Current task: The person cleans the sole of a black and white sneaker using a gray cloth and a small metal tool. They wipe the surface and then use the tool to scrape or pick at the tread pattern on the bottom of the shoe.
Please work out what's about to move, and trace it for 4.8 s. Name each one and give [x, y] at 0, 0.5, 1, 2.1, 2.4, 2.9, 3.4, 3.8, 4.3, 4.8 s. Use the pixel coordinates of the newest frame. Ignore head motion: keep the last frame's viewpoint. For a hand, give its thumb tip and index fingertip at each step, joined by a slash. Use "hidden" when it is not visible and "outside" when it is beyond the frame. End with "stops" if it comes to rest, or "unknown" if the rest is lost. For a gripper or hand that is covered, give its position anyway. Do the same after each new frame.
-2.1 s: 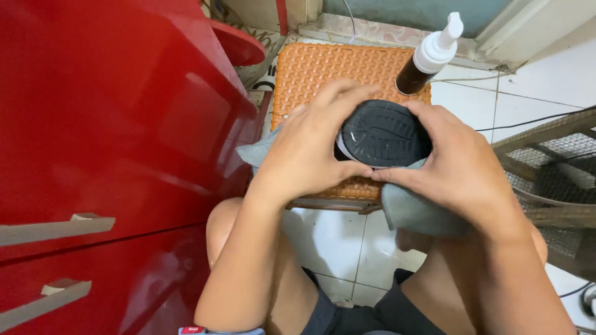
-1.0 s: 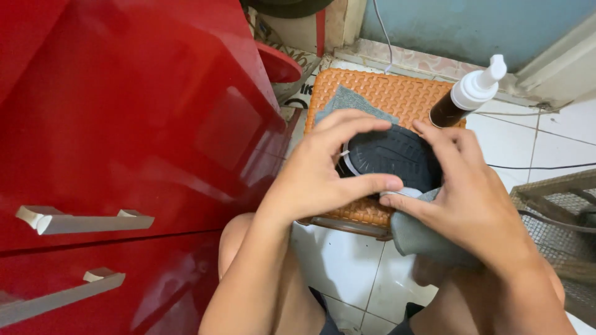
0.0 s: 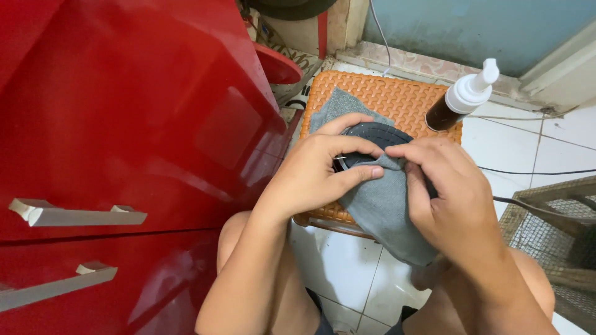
black and white sneaker: [389, 154] [399, 170] [398, 173] [417, 175] [420, 170] [396, 175] [393, 175] stops
gray cloth: [391, 209] [415, 236] [415, 229] [367, 226] [367, 221] [381, 219] [406, 247] [412, 244] stops
thin metal hook pick: [340, 157] [335, 159] [330, 162] [338, 170] [347, 171] [362, 174] [419, 228] stops
left hand: [381, 171]/[383, 162] [370, 148]/[374, 150] [364, 150]/[373, 135] [357, 159]/[376, 137] [335, 172]/[375, 134] [356, 208]/[367, 140] [330, 150]/[367, 131] [337, 133]/[363, 120] [291, 98]/[276, 69] [288, 97]/[271, 77]
right hand: [415, 161]/[392, 152] [397, 191]/[437, 212] [405, 203]/[449, 223] [342, 179]/[340, 162] [340, 174]/[337, 166] [402, 154]/[414, 160] [401, 187]/[395, 182] [397, 171]/[396, 176] [393, 176]/[392, 179] [393, 175]/[390, 180]

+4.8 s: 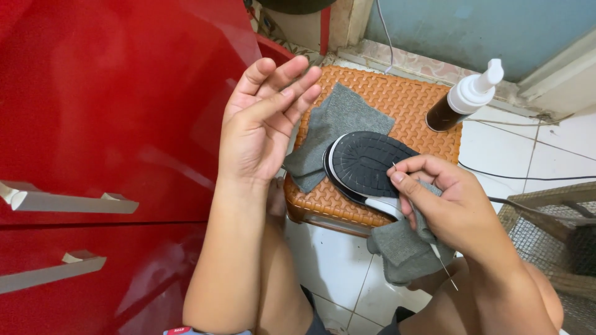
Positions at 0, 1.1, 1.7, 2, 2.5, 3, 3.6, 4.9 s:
black and white sneaker: [391, 172] [399, 172] [398, 167] [409, 179] [409, 173] [409, 170] stops
gray cloth: [408, 244] [411, 244] [388, 218] [365, 212] [361, 212] stops
thin metal hook pick: [424, 228] [424, 227] [448, 178] [443, 185] [435, 194] stops
left hand: [292, 90]/[275, 68] [377, 149]/[376, 142] [373, 220]/[360, 207] [341, 216]/[340, 210] [332, 214]/[328, 208] [335, 216]/[327, 209] stops
right hand: [394, 175]/[392, 180] [400, 182]/[391, 179] [490, 155]/[486, 143] [463, 183]/[469, 156] [407, 196]/[395, 186] [406, 188]/[394, 177] [407, 186]/[394, 176] [401, 184]/[390, 177]

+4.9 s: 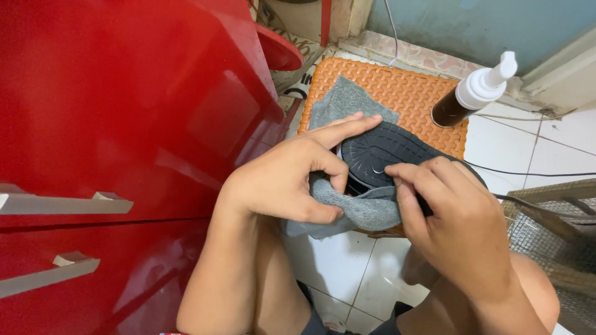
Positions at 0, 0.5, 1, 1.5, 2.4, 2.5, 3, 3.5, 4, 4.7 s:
thin metal hook pick: [436, 193] [440, 190] [442, 190] [456, 199] [460, 195] [456, 196] [458, 195] [462, 202] [461, 201] [452, 198]
right hand: [402, 180]/[390, 172] [409, 170]/[399, 163] [413, 170]/[401, 160] [416, 178]/[400, 163] [413, 170]/[404, 166] [410, 174]/[402, 168] [413, 175]/[403, 166] [414, 178]/[404, 168] [414, 176]/[401, 168] [407, 182]/[399, 177]

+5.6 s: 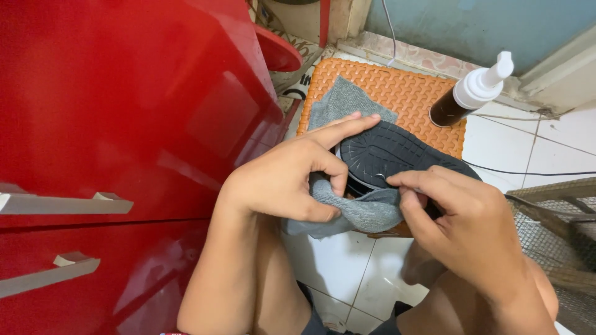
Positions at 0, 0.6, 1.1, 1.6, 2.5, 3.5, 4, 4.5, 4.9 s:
black and white sneaker: [408, 164] [406, 166] [404, 166] [407, 166] [403, 164] [402, 168] [405, 170] [405, 176] [404, 176]
gray cloth: [358, 210] [355, 212] [353, 212] [355, 211] [352, 213] [328, 203] [319, 208] stops
left hand: [333, 212]/[326, 203] [333, 214]/[326, 205] [333, 213]/[327, 206] [333, 212]/[327, 203] [334, 209]/[328, 204] [365, 206]/[375, 105] [361, 202]/[383, 126] [360, 201]/[385, 135] [360, 203]/[384, 135]
right hand: [411, 191]/[391, 185] [408, 193]/[389, 189] [413, 190]/[393, 190] [410, 192]/[391, 185] [409, 193]/[392, 186] [407, 185]/[390, 181] [406, 189]/[393, 184] [407, 196]/[396, 199] [402, 199]/[393, 197]

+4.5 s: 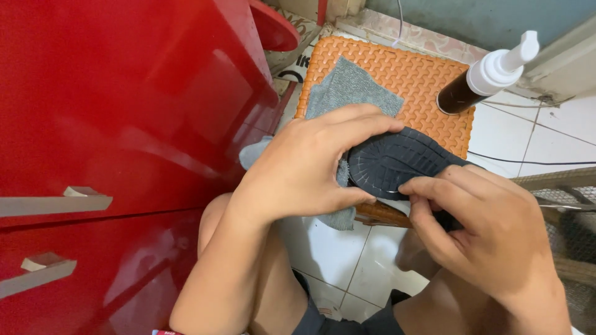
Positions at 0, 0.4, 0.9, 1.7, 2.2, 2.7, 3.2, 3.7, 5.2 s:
thin metal hook pick: [484, 199] [483, 197] [483, 189] [485, 187] [485, 187] [483, 196] [487, 197] [486, 203] [494, 189]
right hand: [418, 191]/[406, 194] [413, 193]/[402, 192] [416, 193]/[402, 191] [420, 193]/[403, 190] [419, 192]/[401, 190] [419, 194]/[399, 193] [421, 191]/[401, 191] [422, 196]/[401, 195] [437, 171]/[422, 165]

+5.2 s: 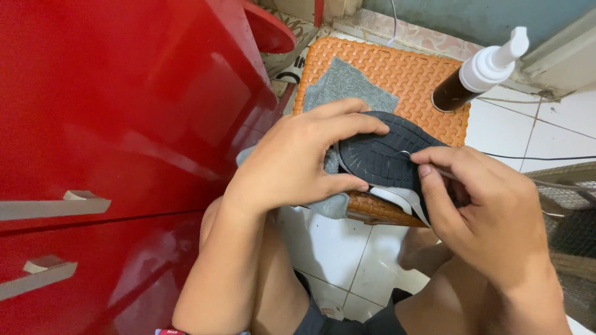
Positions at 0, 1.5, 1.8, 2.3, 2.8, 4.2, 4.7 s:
thin metal hook pick: [484, 184] [473, 192] stops
left hand: [365, 192]/[383, 131] [365, 154]/[364, 147] stops
right hand: [429, 168]/[414, 162] [427, 176]/[410, 168] [427, 176]/[408, 173] [427, 174]/[409, 169] stops

